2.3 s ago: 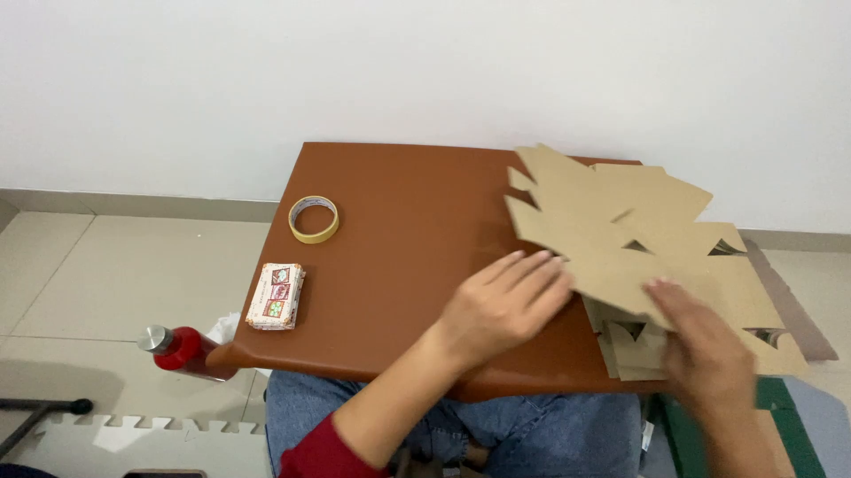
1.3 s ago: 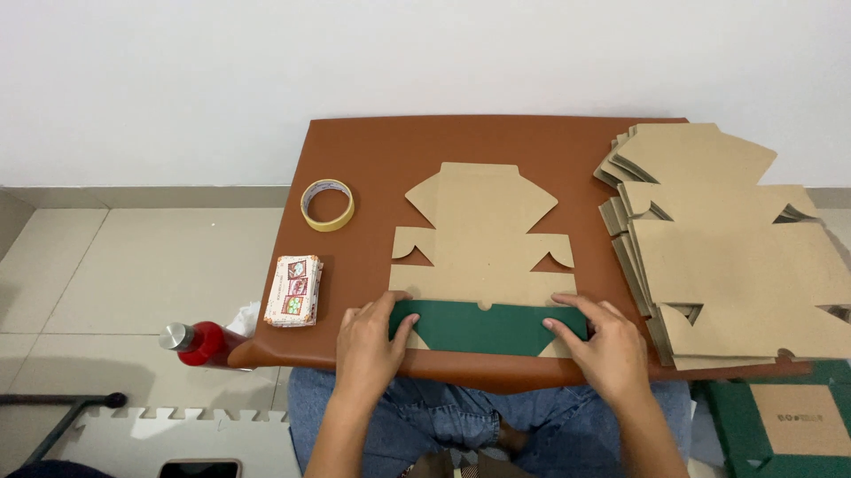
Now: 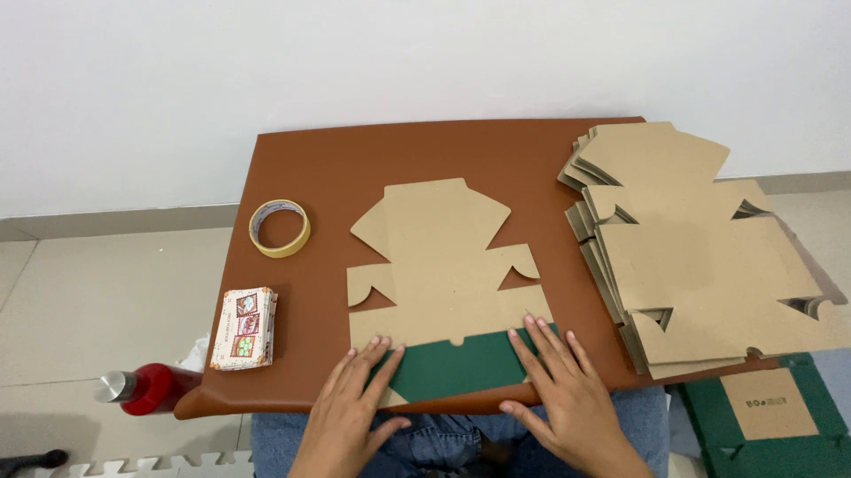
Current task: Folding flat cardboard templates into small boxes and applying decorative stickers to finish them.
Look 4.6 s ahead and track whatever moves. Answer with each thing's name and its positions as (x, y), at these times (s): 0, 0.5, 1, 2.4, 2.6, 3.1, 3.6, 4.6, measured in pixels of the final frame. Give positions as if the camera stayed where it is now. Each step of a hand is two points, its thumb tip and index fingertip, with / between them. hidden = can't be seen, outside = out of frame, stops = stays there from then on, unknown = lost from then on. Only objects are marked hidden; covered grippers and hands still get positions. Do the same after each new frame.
green and brown cardboard box template: (444, 295) (449, 309) (446, 296) (444, 293) (447, 288) (456, 295) (456, 303) (440, 314)
left hand: (410, 426)/(400, 348) (365, 394)/(369, 387) (360, 324)/(348, 294) (427, 349)/(364, 313) (407, 331)/(364, 299) (499, 320)/(418, 268) (487, 309)/(422, 261) (375, 331)/(354, 298)
right hand: (500, 400)/(511, 332) (570, 384)/(559, 363) (527, 310)/(547, 260) (523, 310)/(518, 287) (501, 308)/(502, 274) (479, 370)/(493, 338) (504, 320)/(537, 300) (514, 288)/(517, 247)

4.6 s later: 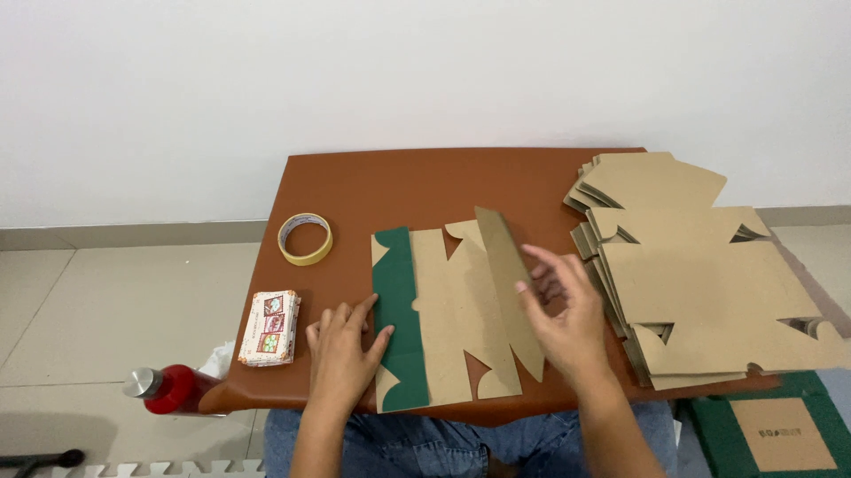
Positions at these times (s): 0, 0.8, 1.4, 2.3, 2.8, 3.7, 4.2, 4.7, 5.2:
green and brown cardboard box template: (452, 315) (441, 316) (442, 312) (438, 308) (451, 275) (448, 259) (458, 286) (470, 283) (462, 278)
left hand: (389, 330)/(370, 299) (391, 339)/(414, 318) (391, 336)/(415, 316) (384, 339)/(395, 296) (442, 362)/(452, 335) (455, 326)/(449, 281) (460, 382)/(473, 367) (505, 383)/(504, 349) (503, 383)/(484, 324)
right hand: (523, 289)/(526, 251) (450, 289)/(453, 251) (443, 279)/(453, 237) (481, 343)/(473, 320) (512, 215)/(516, 199) (501, 303)/(499, 290) (554, 365)/(541, 345) (557, 378)/(585, 339) (519, 398)/(534, 348)

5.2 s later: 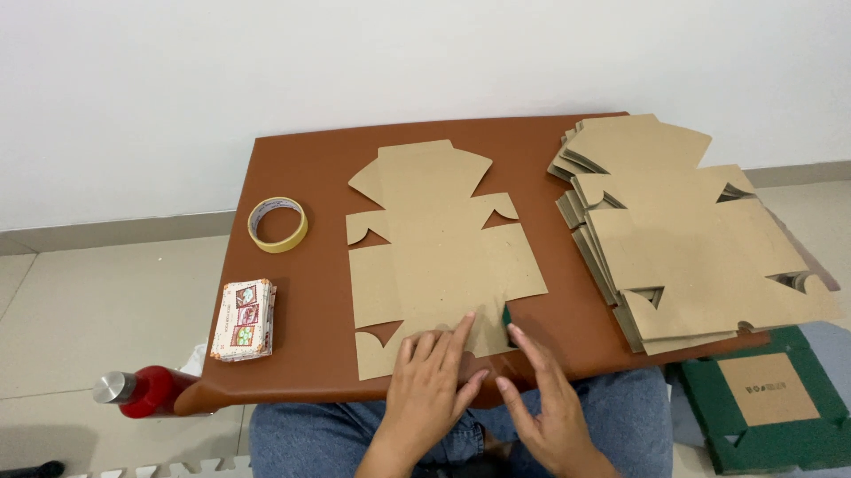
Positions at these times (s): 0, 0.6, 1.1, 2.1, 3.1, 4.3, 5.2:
green and brown cardboard box template: (439, 266) (434, 269) (432, 270) (418, 272) stops
left hand: (485, 372)/(463, 313) (475, 360)/(474, 334) (476, 346)/(463, 299) (478, 346)/(458, 304) (480, 345)/(460, 303) (484, 349)/(463, 309) (477, 346)/(459, 306)
right hand: (502, 386)/(516, 334) (503, 339)/(491, 302) (497, 341)/(506, 302) (481, 254)/(464, 237) (470, 235)/(462, 222) (449, 190)/(437, 164) (459, 223)/(462, 205)

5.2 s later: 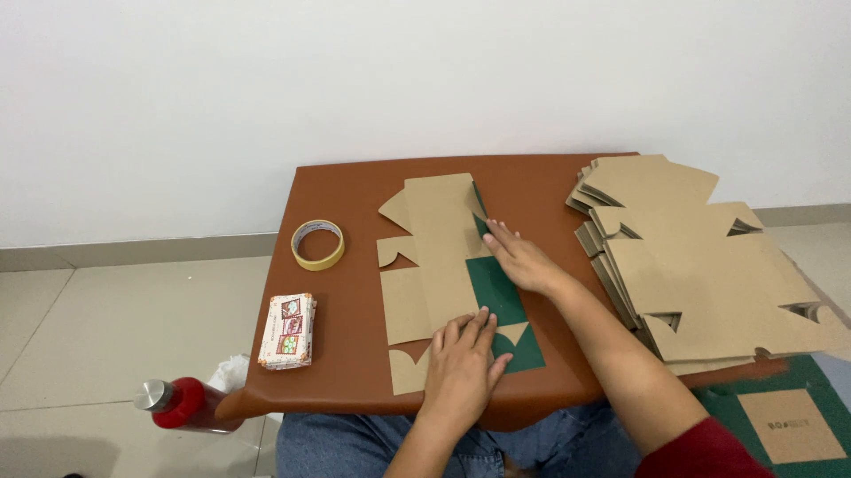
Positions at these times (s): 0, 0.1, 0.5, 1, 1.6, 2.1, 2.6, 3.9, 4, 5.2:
green and brown cardboard box template: (451, 284) (450, 285) (452, 280) (455, 281) (460, 275) (460, 276) (465, 273) (478, 270) stops
left hand: (509, 357)/(491, 318) (509, 358)/(489, 319) (509, 355)/(490, 318) (443, 404)/(390, 377) (507, 424)/(452, 374) (486, 377)/(448, 329) (472, 379)/(438, 328) (453, 304)/(442, 270) (453, 298)/(440, 265) (458, 254)/(439, 230)
right hand: (489, 239)/(489, 223) (493, 267)/(494, 244) (516, 364)/(520, 327) (507, 373)/(514, 338) (510, 373)/(516, 335) (485, 407)/(476, 356) (473, 411)/(469, 358) (464, 374)/(471, 322) stops

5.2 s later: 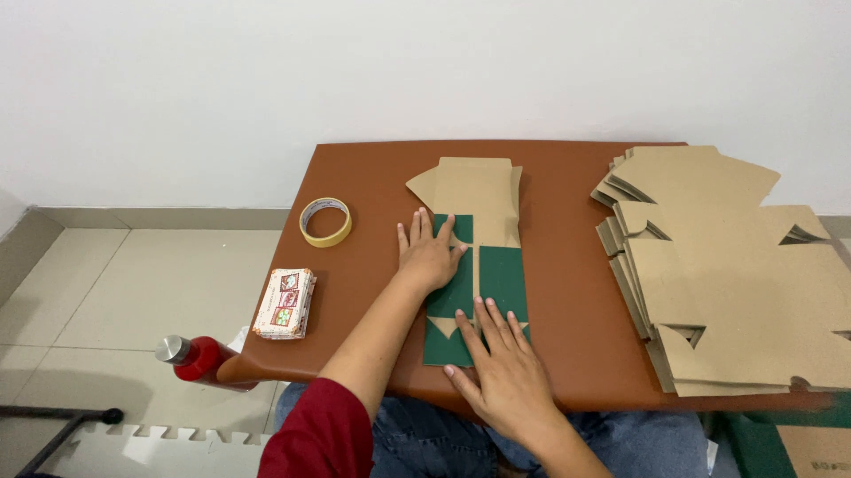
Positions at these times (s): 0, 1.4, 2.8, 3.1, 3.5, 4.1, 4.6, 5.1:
green and brown cardboard box template: (476, 260) (471, 263) (453, 297) (452, 292) (450, 291) (450, 290) (444, 298) (467, 301)
left hand: (463, 244)/(446, 218) (447, 192)/(429, 172) (512, 343)/(503, 292) (495, 323)/(495, 321) (500, 333)/(500, 328) (501, 335)/(501, 332) (515, 342)/(525, 319) (483, 364)/(492, 368)
right hand: (448, 366)/(462, 312) (475, 372)/(479, 323) (589, 331)/(622, 288) (609, 335)/(607, 320) (577, 333)/(573, 321) (570, 340)/(575, 328) (577, 343)/(554, 319) (613, 335)/(586, 316)

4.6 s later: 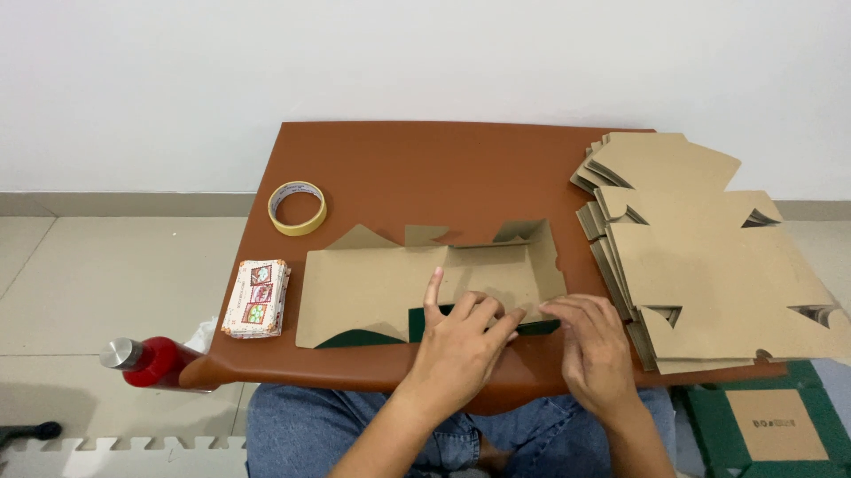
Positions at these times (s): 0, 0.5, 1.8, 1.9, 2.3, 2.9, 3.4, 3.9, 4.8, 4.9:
green and brown cardboard box template: (436, 287) (459, 290) (465, 263) (464, 263) (466, 265) (473, 270) (475, 271) (476, 272) (481, 272) (483, 272)
left hand: (509, 330)/(520, 307) (479, 352)/(487, 356) (454, 372)/(446, 335) (435, 368)/(441, 356) (432, 360)/(430, 361) (428, 346)/(427, 352) (425, 350)/(424, 353) (434, 350)/(434, 351) (448, 330)/(438, 336) (450, 331)/(439, 338)
right hand: (566, 330)/(545, 307) (600, 321)/(575, 304) (497, 320)/(469, 297) (487, 309)/(463, 278) (482, 321)/(489, 325) (478, 325)/(487, 320) (472, 324)/(488, 329) (468, 325)/(486, 324) (547, 314)/(540, 287) (550, 310)/(542, 301)

